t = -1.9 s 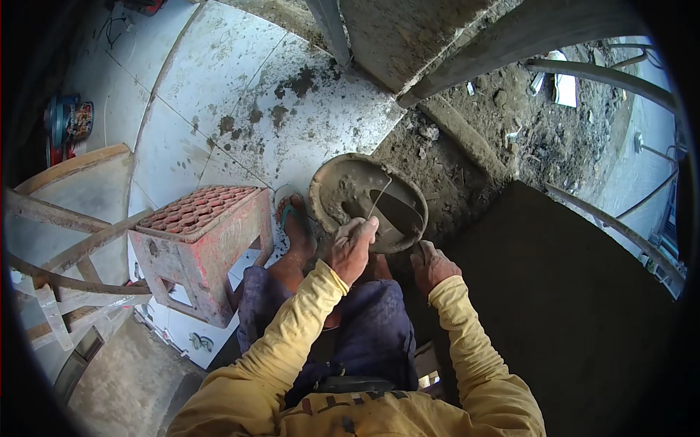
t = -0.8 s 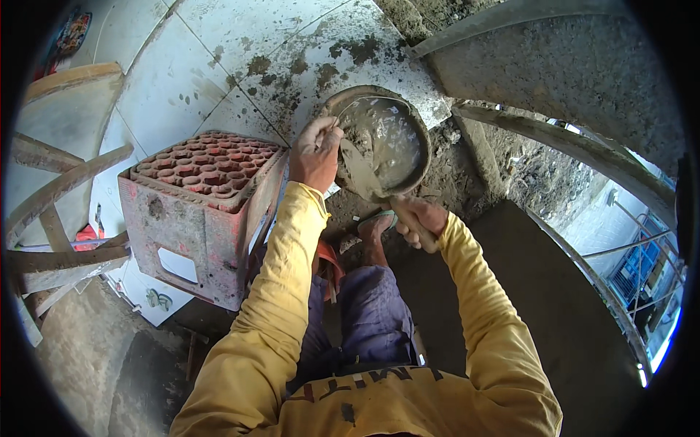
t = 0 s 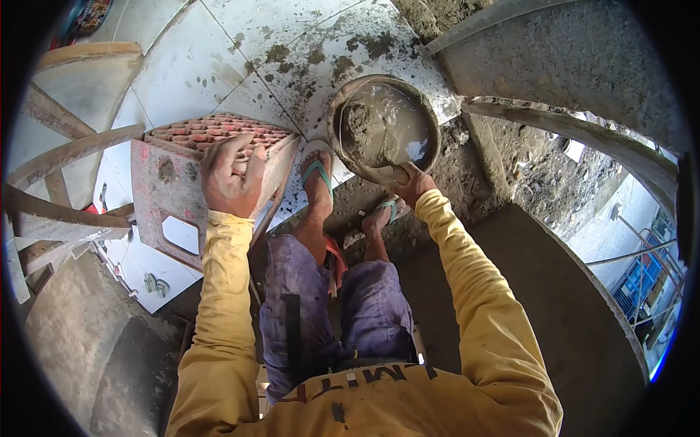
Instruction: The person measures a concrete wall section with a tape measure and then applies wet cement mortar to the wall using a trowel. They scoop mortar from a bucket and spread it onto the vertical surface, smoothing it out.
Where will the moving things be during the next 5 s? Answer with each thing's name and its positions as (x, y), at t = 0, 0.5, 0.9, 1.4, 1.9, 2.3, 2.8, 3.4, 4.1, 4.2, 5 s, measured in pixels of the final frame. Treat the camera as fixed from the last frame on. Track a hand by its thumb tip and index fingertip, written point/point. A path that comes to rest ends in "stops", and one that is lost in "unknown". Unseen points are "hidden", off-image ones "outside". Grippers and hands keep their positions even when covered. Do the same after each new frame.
mortar-coated bucket with wire handle: (385, 129) (385, 129) (385, 129) (385, 129) (385, 129) (385, 129) (385, 129) (382, 128) (427, 144) (426, 142) (421, 140)
wooden-handled masonry trowel: (389, 172) (424, 187) (489, 141) (403, 146) (397, 163) (426, 143) (397, 129) (440, 200) (442, 233) (442, 232) (453, 216)
left hand: (257, 149)/(248, 135) (264, 132)/(257, 127) (262, 151)/(254, 148) (265, 152)/(256, 150) (266, 157)/(259, 156) (267, 158)/(261, 156) (282, 156)/(269, 142) (326, 82)/(321, 94) (383, 103)/(361, 100) (383, 102)/(360, 101) (377, 103)/(352, 102)
right hand: (389, 183)/(399, 166) (453, 215)/(453, 205) (492, 187)/(499, 174) (416, 162)/(416, 162) (412, 179)/(412, 162) (443, 172)/(446, 161) (398, 150)/(400, 144) (404, 220)/(422, 218) (418, 248)/(429, 246) (418, 248)/(429, 245) (426, 244)/(441, 236)

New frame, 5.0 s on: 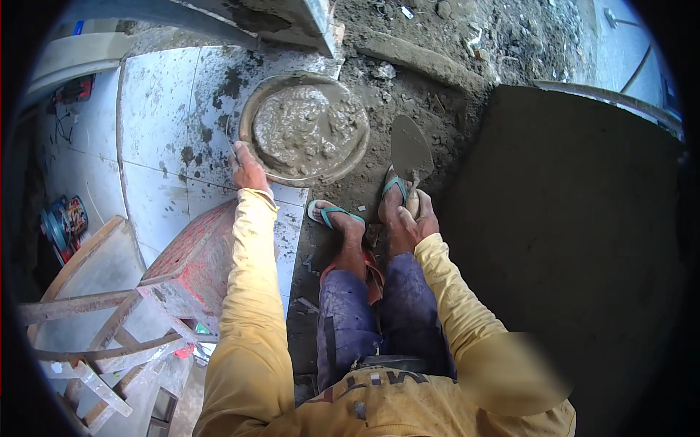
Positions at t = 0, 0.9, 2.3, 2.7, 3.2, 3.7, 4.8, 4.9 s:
mortar-coated bucket with wire handle: (304, 129) (302, 136) (307, 173) (299, 168) (309, 176) stops
wooden-handled masonry trowel: (411, 162) (327, 137) (317, 144) (286, 154) (281, 158) (292, 78) (286, 184) (280, 157)
left hand: (235, 144)/(238, 151) (249, 155)/(259, 162) (258, 226)/(271, 215) (256, 216)/(267, 212) (259, 227)/(271, 219) stops
right hand: (401, 211)/(416, 190) (350, 155)/(347, 140) (357, 165)/(354, 138) (310, 163)/(309, 154) (326, 173)/(316, 151) (314, 86)/(326, 84) (321, 196)/(312, 178) (324, 171)/(311, 151)

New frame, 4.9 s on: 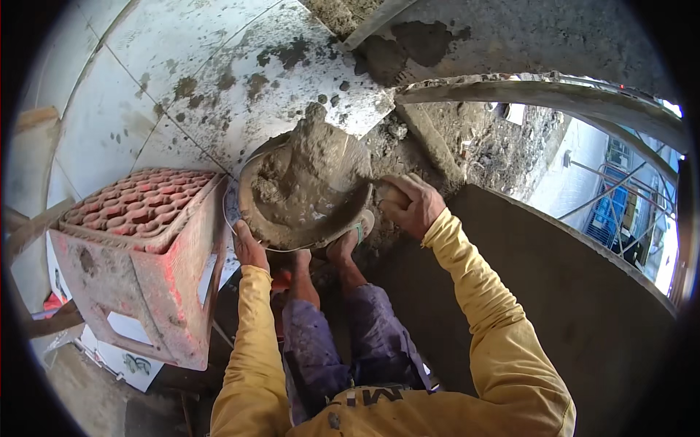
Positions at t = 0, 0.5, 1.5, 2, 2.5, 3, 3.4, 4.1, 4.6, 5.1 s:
mortar-coated bucket with wire handle: (304, 191) (306, 188) (310, 187) (317, 184) (303, 200) (297, 199) (325, 184) (299, 188) (291, 185) (314, 188)
wooden-handled masonry trowel: (346, 163) (372, 103) (399, 134) (319, 198) (366, 165) (425, 110) (367, 164) (333, 203) (528, 96) (333, 168)
left hand: (239, 221)/(249, 215) (239, 220)/(245, 213) (248, 220)/(256, 215) (267, 220)/(276, 222) (239, 237)/(244, 229) (232, 236)/(237, 226) (270, 216)/(272, 208) (237, 205)/(245, 203) (232, 208)/(236, 204) (268, 211)/(273, 216)
right hand: (391, 201)/(386, 178) (395, 120)/(394, 122) (417, 183)/(422, 162) (343, 222)/(342, 212) (399, 205)/(404, 182) (435, 159)/(437, 153) (399, 197)/(393, 179) (377, 234)/(378, 209) (550, 162)/(529, 151) (351, 192)/(350, 182)

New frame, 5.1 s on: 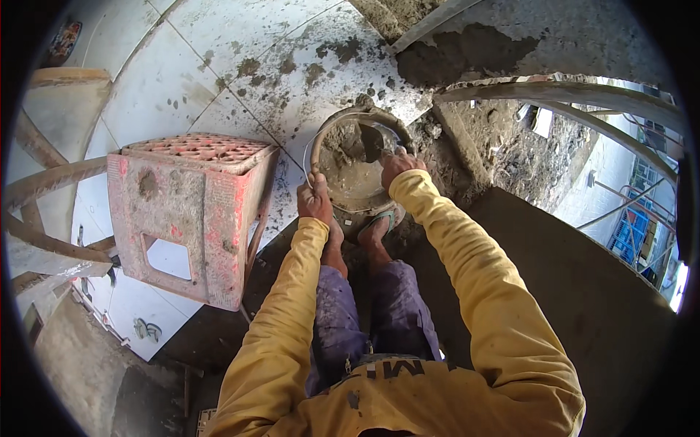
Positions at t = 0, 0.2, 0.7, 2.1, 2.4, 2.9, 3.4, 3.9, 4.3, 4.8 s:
mortar-coated bucket with wire handle: (360, 161) (360, 160) (343, 164) (346, 168) (345, 166) (368, 152) (344, 167) (345, 167) (342, 166) (352, 162)
wooden-handled masonry trowel: (377, 146) (365, 169) (434, 131) (422, 121) (489, 79) (373, 161) (384, 149) (476, 86) (482, 54) (482, 80)
left hand: (319, 175)/(320, 184) (318, 176)/(320, 183) (283, 175)/(288, 180) (293, 179)/(288, 179) (293, 175)/(293, 178) (340, 174)/(323, 166) (289, 180)/(291, 178) (291, 178)/(292, 177) (289, 179)/(286, 177) (303, 181)/(301, 180)
right hand: (392, 167)/(391, 160) (386, 184)/(382, 172) (482, 160)/(472, 159) (465, 146)/(460, 144) (513, 134)/(506, 126) (387, 185)/(383, 172) (433, 170)/(429, 156) (489, 134)/(494, 119) (508, 101)/(510, 84) (487, 154)/(495, 126)

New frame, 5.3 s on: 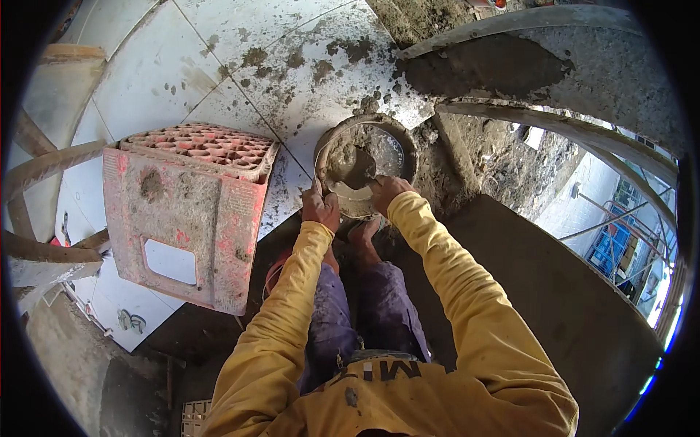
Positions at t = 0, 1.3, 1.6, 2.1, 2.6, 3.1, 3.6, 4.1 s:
mortar-coated bucket with wire handle: (365, 164) (345, 170) (346, 169) (356, 169) (370, 169) (346, 170) stops
wooden-handled masonry trowel: (362, 172) (455, 93) (479, 80) (400, 175) (375, 168) (421, 178) (513, 136) (525, 159)
left hand: (328, 195)/(315, 178) (292, 191)/(292, 185) (292, 188)/(293, 184) (298, 179)/(295, 169) (331, 192)/(324, 174) (288, 181)/(288, 170) stops
right hand: (376, 194)/(377, 183) (463, 137)/(467, 115) (489, 128)/(499, 108) (424, 201)/(428, 186) (385, 188)/(387, 186) (447, 209)/(444, 195) (538, 161)/(530, 170) (543, 190)/(532, 189)

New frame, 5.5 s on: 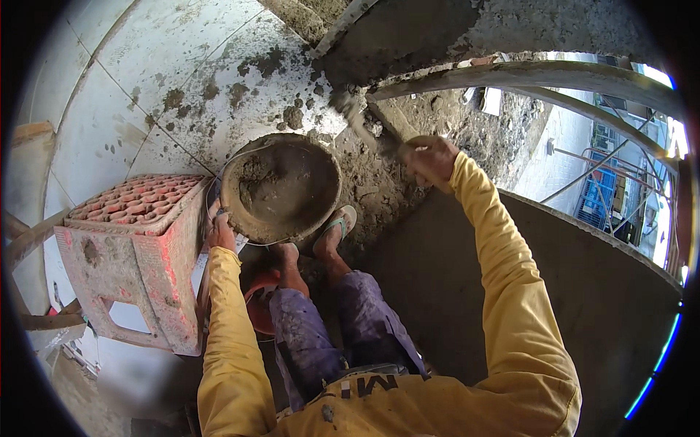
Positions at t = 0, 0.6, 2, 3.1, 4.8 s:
wooden-handled masonry trowel: (370, 133) (359, 169) (488, 91) (313, 176) (557, 122)
left hand: (222, 214)/(222, 202) (231, 214)/(228, 201) (239, 229)/(227, 214) (250, 221)/(244, 206) (236, 222)/(233, 222)
right hand: (405, 153)/(401, 154) (392, 201)/(392, 182) (531, 128)/(514, 132) (331, 197)/(335, 188) (594, 161)/(569, 161)

